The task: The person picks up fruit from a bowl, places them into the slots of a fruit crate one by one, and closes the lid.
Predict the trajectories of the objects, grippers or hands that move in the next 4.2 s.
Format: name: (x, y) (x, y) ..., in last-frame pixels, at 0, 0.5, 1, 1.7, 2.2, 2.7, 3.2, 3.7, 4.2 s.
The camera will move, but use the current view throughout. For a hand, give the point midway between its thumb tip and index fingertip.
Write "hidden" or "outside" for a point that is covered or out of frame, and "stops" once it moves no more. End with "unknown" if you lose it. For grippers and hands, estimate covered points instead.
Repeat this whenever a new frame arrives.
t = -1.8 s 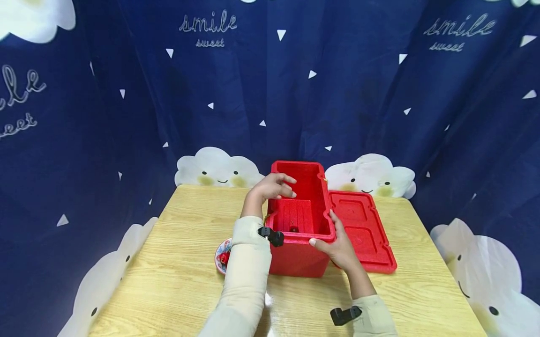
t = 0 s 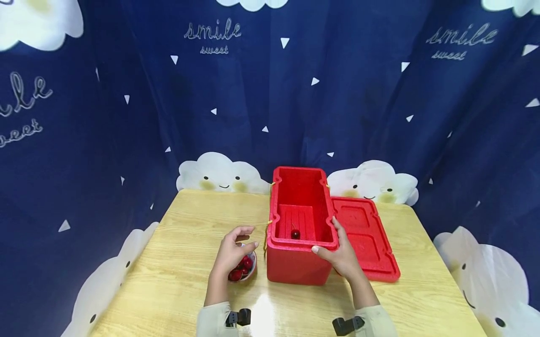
bright red cherry with stem: (237, 274) (237, 274) (237, 274) (237, 274) (237, 274) (237, 272) (237, 268) (236, 257) (243, 240)
left hand: (258, 236) (250, 245) (242, 255) (240, 267) (241, 273) (242, 274) (242, 269) (240, 256) (248, 240)

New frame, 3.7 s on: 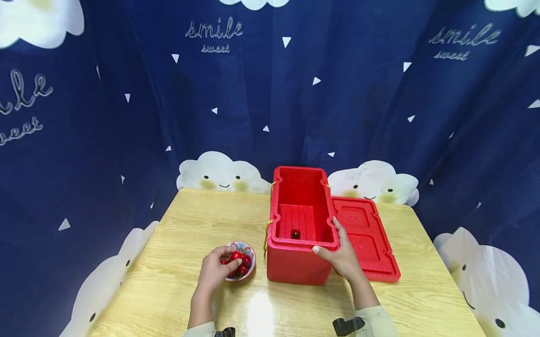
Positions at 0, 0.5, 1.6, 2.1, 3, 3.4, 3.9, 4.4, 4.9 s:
bright red cherry with stem: (236, 256) (244, 240) (264, 218) (275, 208) (286, 199) (292, 198) (291, 198) (296, 205) (283, 235)
left hand: (241, 256) (249, 239) (269, 217) (280, 208) (291, 199) (296, 198) (295, 198) (299, 202) (297, 205)

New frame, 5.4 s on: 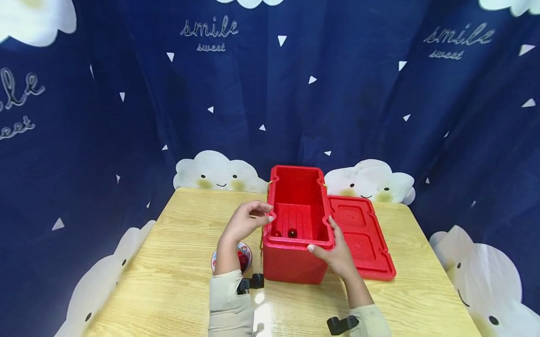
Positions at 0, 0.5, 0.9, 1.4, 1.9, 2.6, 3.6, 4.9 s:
left hand: (274, 214) (255, 229) (252, 242) (243, 251) (243, 256) (241, 257) (238, 261) (239, 250)

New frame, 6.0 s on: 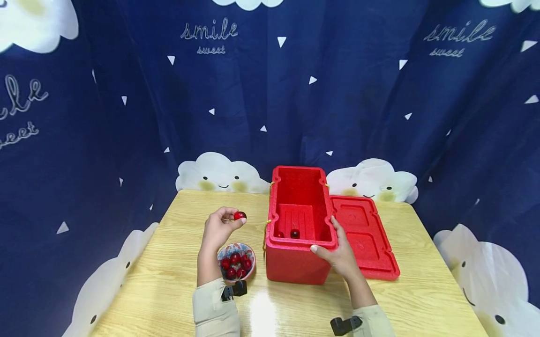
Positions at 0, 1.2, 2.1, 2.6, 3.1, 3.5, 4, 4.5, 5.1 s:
red and black cherry: (240, 216) (258, 197) (278, 191) (288, 185) (294, 190) (302, 197) (303, 202) (292, 226) (292, 226)
left hand: (244, 216) (263, 198) (281, 190) (291, 183) (299, 190) (305, 196) (307, 201) (296, 198) (283, 198)

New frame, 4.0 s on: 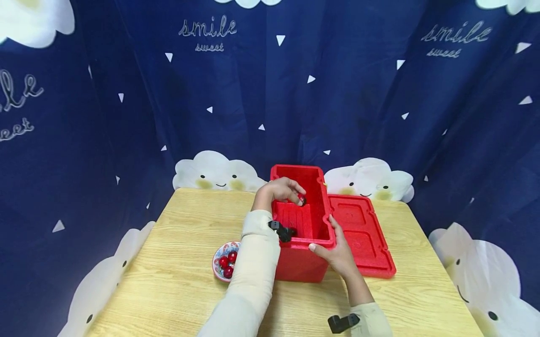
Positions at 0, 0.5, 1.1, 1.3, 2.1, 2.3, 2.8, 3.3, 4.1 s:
red and black cherry: (301, 200) (290, 225) stops
left hand: (305, 199) (294, 197) (281, 197) (277, 201) (267, 218) (261, 222) (247, 235) (241, 247) (238, 259)

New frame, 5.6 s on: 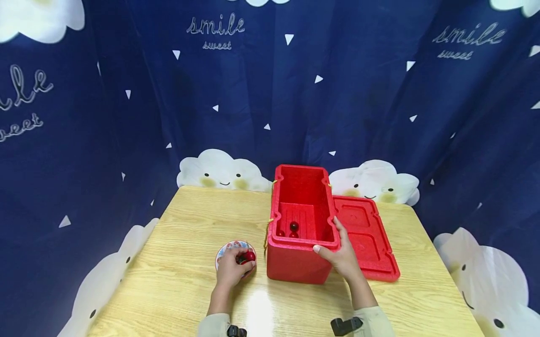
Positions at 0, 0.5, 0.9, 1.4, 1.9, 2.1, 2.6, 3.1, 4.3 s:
dark red cherry with stem: (250, 256) (248, 255) (243, 247) (249, 235) (253, 218) (256, 212) (265, 204) (274, 197) (290, 193)
left hand: (254, 256) (253, 255) (248, 247) (254, 235) (257, 219) (259, 213) (268, 205) (278, 198) (293, 194)

